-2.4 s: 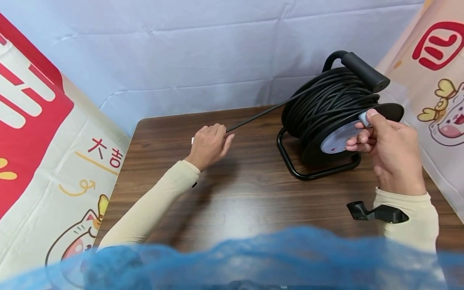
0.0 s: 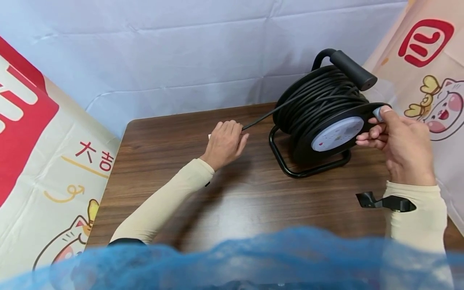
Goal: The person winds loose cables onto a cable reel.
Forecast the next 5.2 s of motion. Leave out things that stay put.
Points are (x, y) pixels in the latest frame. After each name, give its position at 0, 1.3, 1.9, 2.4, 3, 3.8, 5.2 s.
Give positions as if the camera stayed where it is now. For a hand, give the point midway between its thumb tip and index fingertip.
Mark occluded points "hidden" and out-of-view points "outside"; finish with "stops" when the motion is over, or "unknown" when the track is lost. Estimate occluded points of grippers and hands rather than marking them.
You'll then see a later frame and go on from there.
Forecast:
black cable with white plug: (259, 120) (273, 119) (279, 116) (285, 115) (291, 112) (297, 108) (302, 105)
left hand: (248, 132) (269, 128) (277, 124) (285, 122) (292, 119) (297, 115) (304, 111)
right hand: (380, 112) (384, 120) (382, 125) (378, 131) (374, 136) (369, 141) (362, 145)

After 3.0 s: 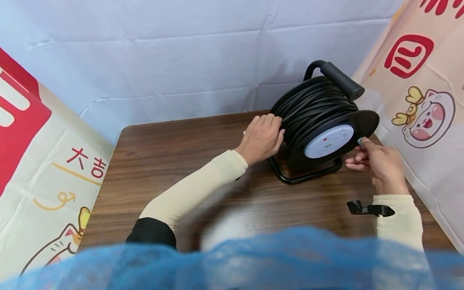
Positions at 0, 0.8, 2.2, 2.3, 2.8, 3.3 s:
black cable with white plug: (285, 119) (290, 115) stops
left hand: (285, 126) (291, 122) (297, 118) (298, 118) (305, 128) (303, 129)
right hand: (363, 143) (359, 147) (353, 151) (352, 152) (352, 152) (384, 86)

